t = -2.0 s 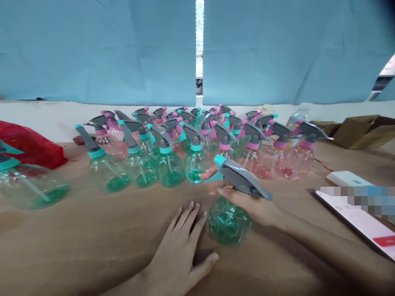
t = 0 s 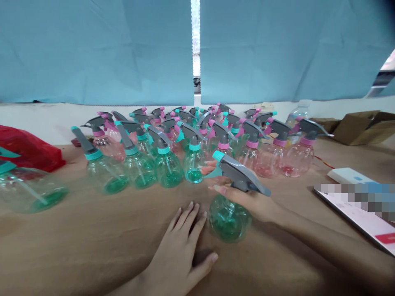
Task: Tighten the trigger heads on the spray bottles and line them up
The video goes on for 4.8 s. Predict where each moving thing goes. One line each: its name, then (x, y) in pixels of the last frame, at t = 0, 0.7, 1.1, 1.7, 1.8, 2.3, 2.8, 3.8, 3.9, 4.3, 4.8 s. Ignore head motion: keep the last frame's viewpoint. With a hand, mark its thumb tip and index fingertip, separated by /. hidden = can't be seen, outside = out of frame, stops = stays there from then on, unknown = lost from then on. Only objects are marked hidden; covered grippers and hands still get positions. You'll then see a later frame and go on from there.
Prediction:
right hand: (215, 189)/(206, 167) (215, 187)/(206, 167) (215, 188)/(209, 177) (217, 191)/(211, 185) (218, 191)/(210, 180) (226, 188)/(224, 184) (221, 185)/(213, 167) (217, 185)/(208, 164) unknown

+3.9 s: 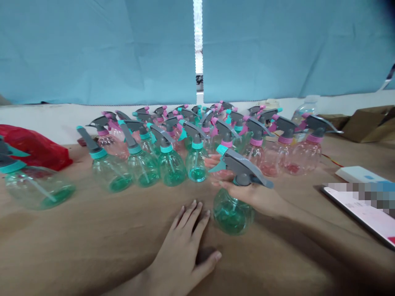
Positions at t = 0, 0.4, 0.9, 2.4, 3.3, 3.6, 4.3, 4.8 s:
green spray bottle with grey and teal trigger head: (235, 195) (235, 195) (238, 197) (236, 193) (238, 196) (229, 197) (205, 200) (70, 235)

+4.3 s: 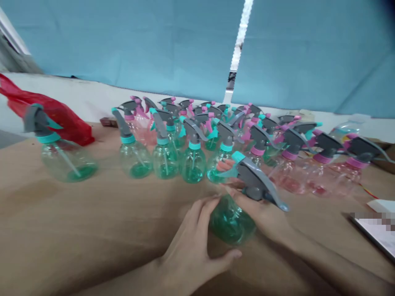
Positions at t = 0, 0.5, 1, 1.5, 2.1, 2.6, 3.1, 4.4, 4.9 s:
green spray bottle with grey and teal trigger head: (238, 206) (111, 211) (92, 170) (98, 162) (99, 154) stops
green spray bottle with grey and teal trigger head: (133, 151) (133, 151) (133, 151) (130, 157) (126, 179) (179, 226) (263, 231) (275, 211) (276, 211)
left hand: (230, 248)/(220, 201) (116, 234)/(99, 203) (91, 188)/(72, 164) (96, 176)/(81, 154) (95, 181)/(73, 153) (184, 261)/(172, 206) (286, 282)/(262, 211) (247, 242)/(236, 206) (248, 243)/(236, 206)
right hand: (227, 188)/(224, 183) (52, 225)/(77, 172) (105, 128)/(123, 116) (115, 134)/(130, 129) (103, 152)/(116, 134) (157, 240)/(187, 215) (274, 219)/(275, 199) (277, 196)/(266, 176) (274, 197)/(263, 172)

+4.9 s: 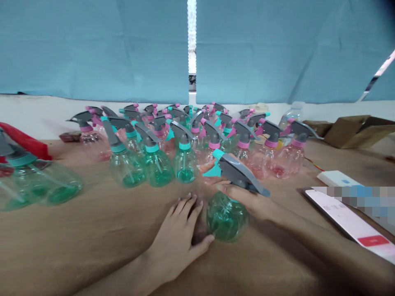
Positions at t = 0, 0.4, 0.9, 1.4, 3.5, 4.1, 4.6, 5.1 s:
right hand: (219, 189)/(206, 167) (221, 188)/(206, 164) (231, 192)/(229, 195) (224, 187)/(209, 168) (220, 182)/(213, 181) (211, 187)/(205, 169) (215, 192)/(209, 192) (211, 191)/(207, 188)

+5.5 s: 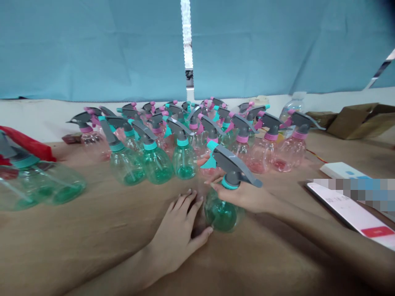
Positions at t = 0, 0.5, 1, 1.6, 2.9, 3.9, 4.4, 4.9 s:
green spray bottle with grey and teal trigger head: (226, 193) (228, 196) (225, 192) (223, 191) (225, 192) (117, 245) (73, 203) (83, 179)
left hand: (209, 229)/(203, 200) (209, 230)/(203, 199) (209, 228)/(204, 200) (210, 230)/(203, 201) (209, 230)/(204, 200) (123, 288)/(107, 236) (70, 223)/(47, 199) (81, 194)/(65, 175)
right hand: (214, 184)/(209, 188) (222, 187)/(208, 176) (214, 183)/(203, 155) (212, 183)/(204, 156) (217, 184)/(205, 155) (73, 244)/(72, 212) (61, 194)/(83, 166) (94, 149)/(117, 132)

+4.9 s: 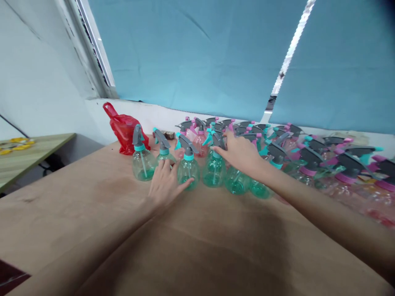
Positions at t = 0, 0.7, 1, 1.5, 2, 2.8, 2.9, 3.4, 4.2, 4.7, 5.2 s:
green spray bottle with grey and teal trigger head: (215, 162) (215, 173) (231, 195) (287, 229) (337, 248) (344, 238) (347, 240) (336, 228) (337, 228) (337, 227) (346, 231)
left hand: (192, 177)/(183, 160) (204, 200)/(197, 177) (238, 228)/(224, 187) (313, 272)/(293, 212) outside/(344, 229) (289, 235)/(289, 216) (289, 236)/(287, 216) stops
right hand: (215, 147)/(225, 137) (220, 154)/(222, 146) (245, 175)/(243, 170) (345, 246)/(334, 222) (384, 233)/(378, 221) (357, 211)/(361, 216) (362, 215)/(364, 218) (345, 207)/(336, 194) (344, 208)/(329, 191) (343, 210)/(326, 192) (362, 211)/(351, 208)

